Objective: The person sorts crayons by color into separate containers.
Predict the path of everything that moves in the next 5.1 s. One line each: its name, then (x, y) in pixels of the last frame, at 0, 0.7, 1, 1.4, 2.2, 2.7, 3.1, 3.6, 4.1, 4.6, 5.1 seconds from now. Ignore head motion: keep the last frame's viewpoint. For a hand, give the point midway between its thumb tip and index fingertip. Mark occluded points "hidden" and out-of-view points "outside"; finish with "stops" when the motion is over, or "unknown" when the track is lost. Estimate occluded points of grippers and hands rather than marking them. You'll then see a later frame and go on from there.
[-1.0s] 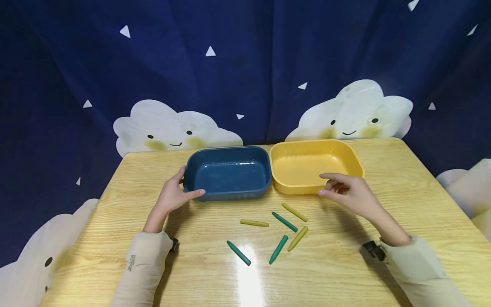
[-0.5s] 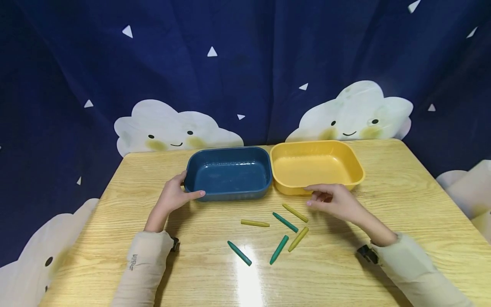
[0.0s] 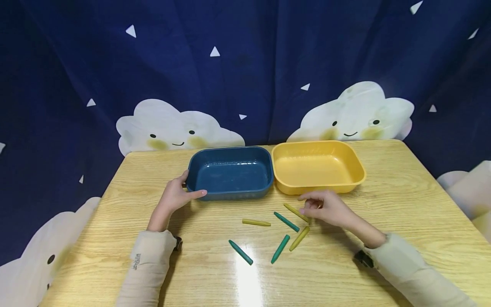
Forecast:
green crayon: (286, 222) (286, 222) (286, 222) (286, 221) (288, 216) (288, 209) (288, 199) (283, 183) (274, 171) (266, 160) (256, 153)
right hand: (300, 206) (296, 221) (296, 224) (296, 228) (301, 215) (301, 205) (301, 195) (296, 177) (287, 164) (278, 152) (267, 143)

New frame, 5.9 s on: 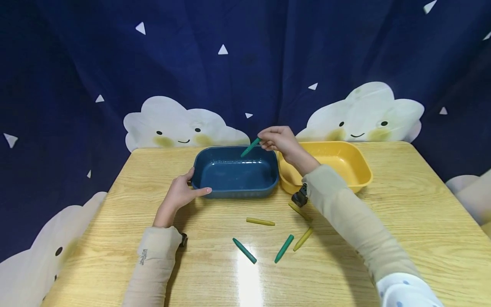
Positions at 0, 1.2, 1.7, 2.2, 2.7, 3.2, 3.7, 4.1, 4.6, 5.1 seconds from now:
green crayon: (251, 148) (233, 150) (224, 153) (222, 152) (214, 150) (210, 156) (211, 165) (217, 175) stops
right hand: (261, 136) (240, 139) (231, 142) (228, 141) (221, 139) (218, 147) (219, 157) (220, 164) (220, 164) (217, 156)

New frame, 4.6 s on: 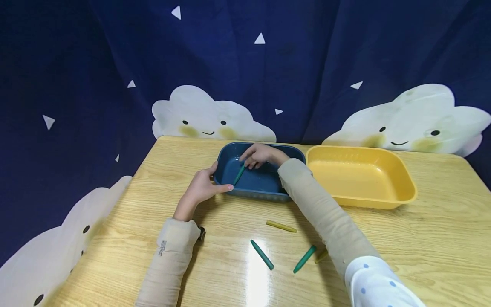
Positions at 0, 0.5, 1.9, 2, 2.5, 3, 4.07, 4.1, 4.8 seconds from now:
right hand: (244, 161) (242, 153) (256, 153) (258, 155) (273, 169) (285, 185) (316, 225) (317, 227) (321, 244)

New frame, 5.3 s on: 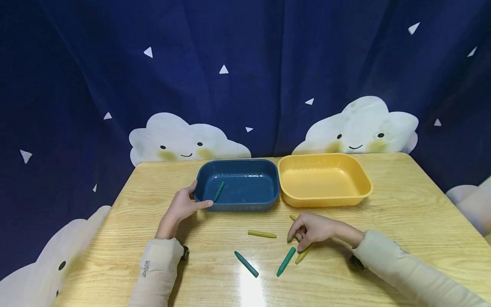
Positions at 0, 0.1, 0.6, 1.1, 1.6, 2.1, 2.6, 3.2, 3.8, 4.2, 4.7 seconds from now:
green crayon: (286, 261) (286, 261) (286, 261) (286, 261) (285, 256) (286, 247) (283, 232) (280, 219) (277, 201) (271, 192) (264, 182)
right hand: (295, 246) (295, 247) (297, 248) (295, 251) (294, 246) (292, 232) (288, 217) (282, 204) (279, 186) (273, 175) (267, 165)

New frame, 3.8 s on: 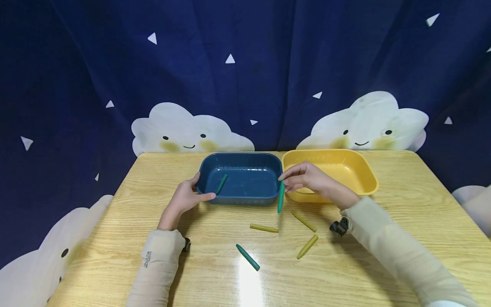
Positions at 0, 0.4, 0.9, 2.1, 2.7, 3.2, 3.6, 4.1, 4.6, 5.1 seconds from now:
green crayon: (281, 197) (275, 187) (268, 177) (257, 158) (250, 154) (241, 152) (232, 151) (230, 154) (230, 166) (232, 177)
right hand: (283, 182) (278, 171) (272, 161) (259, 144) (252, 141) (243, 140) (234, 138) (231, 143) (231, 156) (232, 166)

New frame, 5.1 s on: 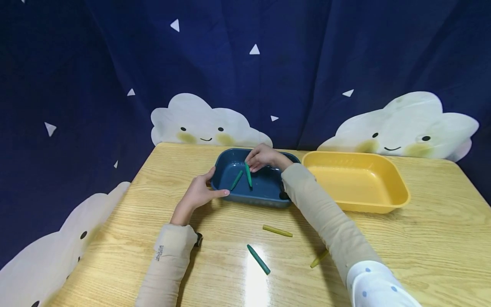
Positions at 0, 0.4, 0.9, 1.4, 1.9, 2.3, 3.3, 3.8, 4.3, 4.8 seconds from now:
right hand: (249, 163) (249, 169) (247, 165) (247, 153) (247, 144) (252, 141) (267, 162) (277, 169) (275, 185) (267, 207)

